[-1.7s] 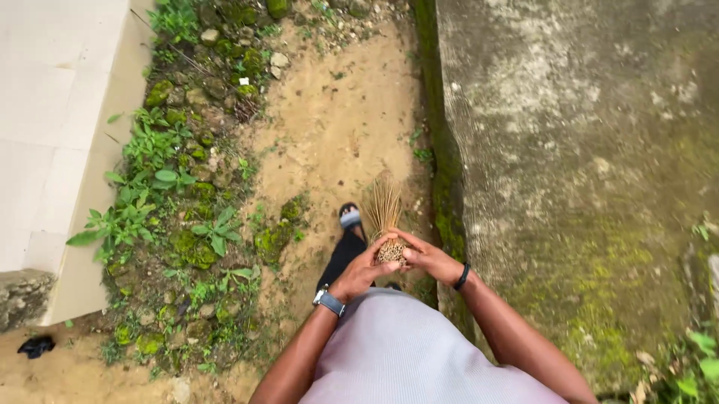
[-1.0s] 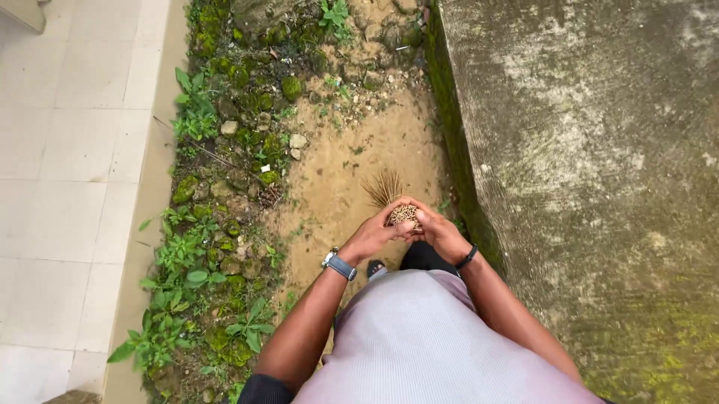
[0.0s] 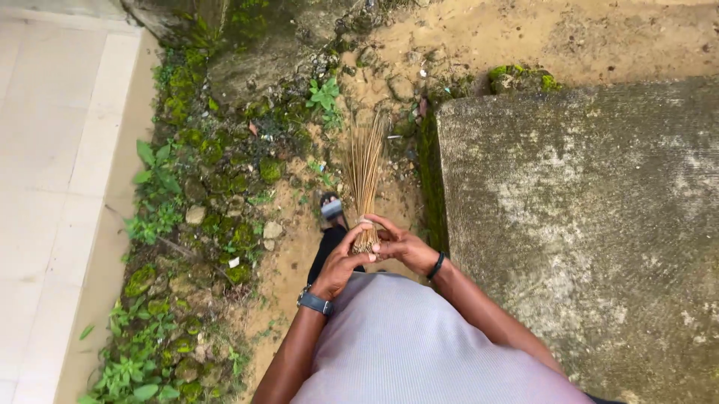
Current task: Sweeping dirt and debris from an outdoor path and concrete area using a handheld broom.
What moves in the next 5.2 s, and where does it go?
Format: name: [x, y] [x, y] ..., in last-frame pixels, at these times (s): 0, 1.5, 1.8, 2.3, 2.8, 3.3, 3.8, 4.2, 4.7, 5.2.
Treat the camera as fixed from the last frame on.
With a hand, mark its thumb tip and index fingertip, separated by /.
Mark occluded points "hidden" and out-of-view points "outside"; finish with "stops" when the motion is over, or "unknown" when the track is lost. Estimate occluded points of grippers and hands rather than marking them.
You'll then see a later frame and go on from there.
straw hand broom: [366, 191] outside outside outside outside outside outside outside outside outside
left hand: [370, 255]/[368, 224] outside outside outside outside outside outside outside outside outside
right hand: [377, 248]/[367, 217] outside outside outside outside outside outside outside outside outside

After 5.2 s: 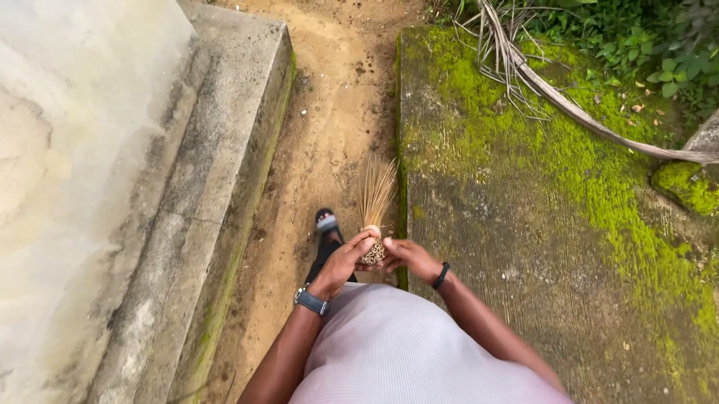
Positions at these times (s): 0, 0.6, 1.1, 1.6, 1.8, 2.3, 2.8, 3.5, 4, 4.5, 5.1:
straw hand broom: [374, 211] [344, 73] outside outside outside outside outside outside outside outside outside
left hand: [368, 239]/[380, 237] [352, 94]/[354, 95] [351, 13]/[354, 19] outside outside outside outside outside outside outside outside
right hand: [388, 242]/[377, 257] [360, 99]/[341, 114] [355, 20]/[344, 33] outside outside outside outside outside outside outside outside

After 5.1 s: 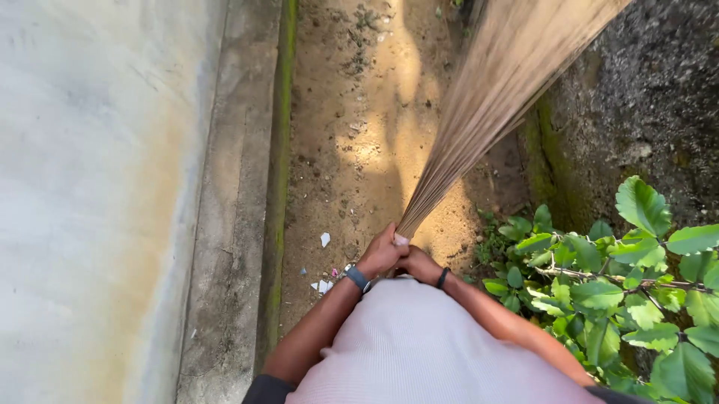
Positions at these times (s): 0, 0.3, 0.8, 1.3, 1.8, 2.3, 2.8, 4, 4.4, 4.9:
straw hand broom: [472, 129] [408, 116] [379, 68] outside outside outside outside outside outside outside
left hand: [405, 251]/[399, 235] [407, 204]/[400, 196] [389, 92]/[396, 100] [412, 11]/[413, 26] outside outside outside outside outside outside
right hand: [390, 266]/[386, 260] [395, 222]/[394, 220] [392, 99]/[391, 111] [404, 15]/[397, 22] outside outside outside outside outside outside

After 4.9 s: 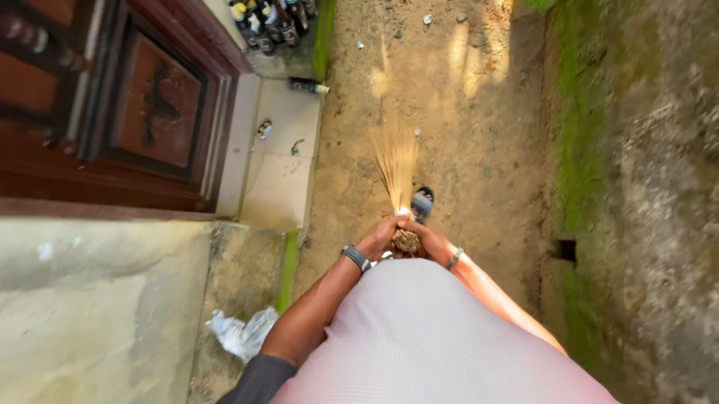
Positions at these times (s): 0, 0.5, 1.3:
straw hand broom: [399, 185] [434, 24] outside
left hand: [405, 216]/[413, 230] [441, 67]/[451, 85] outside
right hand: [404, 224]/[394, 238] [440, 80]/[435, 99] outside

